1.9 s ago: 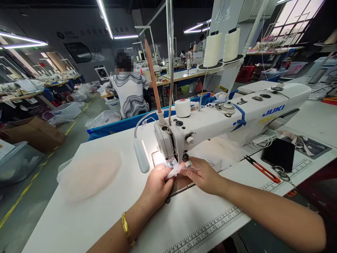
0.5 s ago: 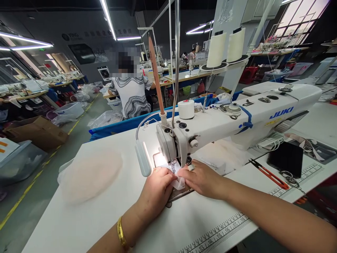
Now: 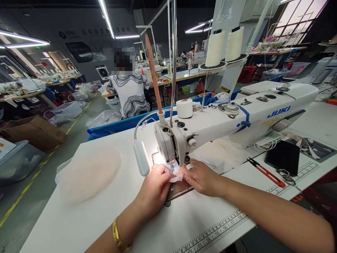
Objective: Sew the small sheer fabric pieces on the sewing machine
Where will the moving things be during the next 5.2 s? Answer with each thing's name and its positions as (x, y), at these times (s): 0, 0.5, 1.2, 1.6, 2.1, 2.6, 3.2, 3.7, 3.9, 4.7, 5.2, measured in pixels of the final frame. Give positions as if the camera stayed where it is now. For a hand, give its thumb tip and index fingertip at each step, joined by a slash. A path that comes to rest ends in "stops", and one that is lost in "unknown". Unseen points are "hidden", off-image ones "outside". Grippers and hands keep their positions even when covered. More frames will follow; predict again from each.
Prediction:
sheer pale pink fabric piece: (176, 176) (178, 182) (176, 179) (174, 174) (172, 171) (175, 181) (178, 187) (177, 183) (177, 183) (174, 170) (176, 180)
left hand: (169, 178)/(176, 183) (168, 186)/(177, 193) (166, 184)/(176, 188) (166, 179)/(174, 182) (166, 175)/(170, 174) (172, 191)/(173, 192) (172, 185)/(178, 191) (173, 190)/(180, 195) (173, 190)/(181, 196) (177, 181)/(173, 178) (172, 189)/(180, 194)
right hand: (182, 175)/(180, 178) (191, 182)/(189, 189) (188, 179)/(184, 185) (186, 176)/(179, 177) (187, 171)/(175, 169) (184, 182)/(179, 185) (188, 179)/(186, 185) (186, 181)/(181, 186) (187, 183)/(183, 189) (179, 174)/(179, 180) (184, 185)/(185, 189)

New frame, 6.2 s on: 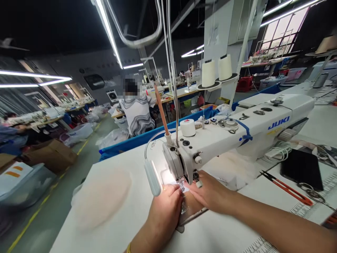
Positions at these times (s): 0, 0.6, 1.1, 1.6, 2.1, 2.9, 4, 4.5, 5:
sheer pale pink fabric piece: (183, 188) (175, 198) (176, 215) (178, 217) (189, 204) stops
left hand: (178, 193)/(184, 192) (173, 216)/(172, 207) (163, 194)/(162, 193) (164, 189)/(165, 197) (180, 205)/(188, 206) (178, 199)/(185, 195) (180, 200)/(186, 198) (181, 200)/(187, 198) (180, 197)/(187, 193)
right hand: (192, 187)/(186, 187) (190, 209)/(178, 204) (196, 244)/(185, 248) outside (188, 203)/(188, 204) (190, 200)/(192, 206) (191, 203)/(193, 208) (192, 204)/(194, 209) (191, 202)/(191, 208)

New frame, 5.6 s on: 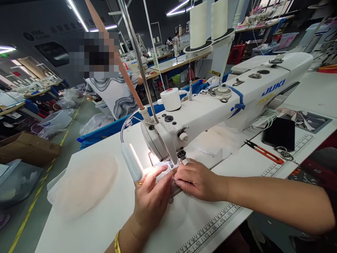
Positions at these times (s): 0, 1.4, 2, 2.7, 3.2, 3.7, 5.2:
sheer pale pink fabric piece: (173, 183) (173, 182) (174, 184) (182, 198) (191, 201) (187, 194) (177, 174)
left hand: (166, 178)/(173, 175) (166, 179)/(172, 180) (166, 182)/(172, 183) (172, 190)/(180, 195) (175, 182)/(175, 188) (175, 180)/(179, 184) (164, 181)/(175, 172)
right hand: (177, 180)/(179, 185) (179, 180)/(177, 184) (181, 180)/(178, 185) (187, 189)/(186, 194) (184, 177)/(187, 178) (180, 174)/(182, 175) (183, 173)/(180, 176)

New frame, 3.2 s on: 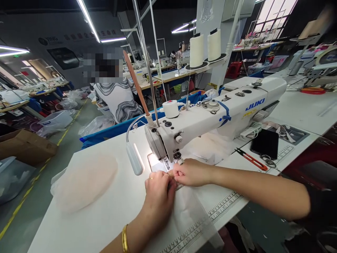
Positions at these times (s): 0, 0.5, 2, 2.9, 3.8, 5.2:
sheer pale pink fabric piece: (184, 200) (181, 193) (173, 174) (174, 171) (174, 169) (175, 178)
left hand: (171, 182)/(171, 188) (171, 180)/(174, 184) (161, 180)/(172, 173) (163, 174)/(165, 179) (166, 169)/(165, 178) (164, 177)/(170, 179)
right hand: (180, 178)/(182, 179) (176, 175)/(177, 176) (179, 173)/(176, 177) (175, 161)/(179, 169) (183, 164)/(179, 167) (179, 182)/(181, 181)

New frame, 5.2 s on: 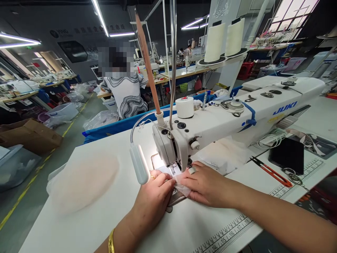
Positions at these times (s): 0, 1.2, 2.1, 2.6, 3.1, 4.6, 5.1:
sheer pale pink fabric piece: (181, 185) (177, 179) (177, 181) (177, 182) (174, 177) (174, 176) (171, 172)
left hand: (169, 183)/(176, 186) (167, 178)/(174, 180) (175, 192)/(177, 194) (175, 193)/(181, 196) (167, 182)/(174, 187) (168, 185)/(176, 187) (167, 177)/(173, 180)
right hand: (185, 191)/(188, 189) (183, 182)/(177, 173) (185, 186)/(183, 188) (188, 186)/(185, 188) (185, 179)/(182, 180) (183, 178)/(183, 181) (182, 175)/(178, 175)

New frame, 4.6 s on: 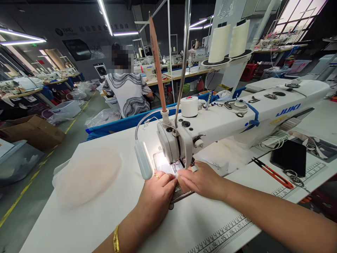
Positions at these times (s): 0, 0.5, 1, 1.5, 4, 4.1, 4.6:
sheer pale pink fabric piece: (175, 174) (173, 170) (169, 172) (90, 162) hidden hidden hidden
sheer pale pink fabric piece: hidden hidden hidden hidden (195, 185) (191, 185) (191, 193)
left hand: (170, 182)/(178, 185) (169, 175)/(175, 178) (164, 182)/(164, 187) (99, 144)/(97, 146) (172, 199)/(176, 186) (173, 201)/(176, 181) (168, 204)/(177, 211)
right hand: (184, 177)/(185, 179) (184, 174)/(180, 173) (183, 175)/(177, 170) (185, 177)/(178, 174) (219, 178)/(213, 177) (215, 205)/(208, 205) (210, 181)/(204, 178)

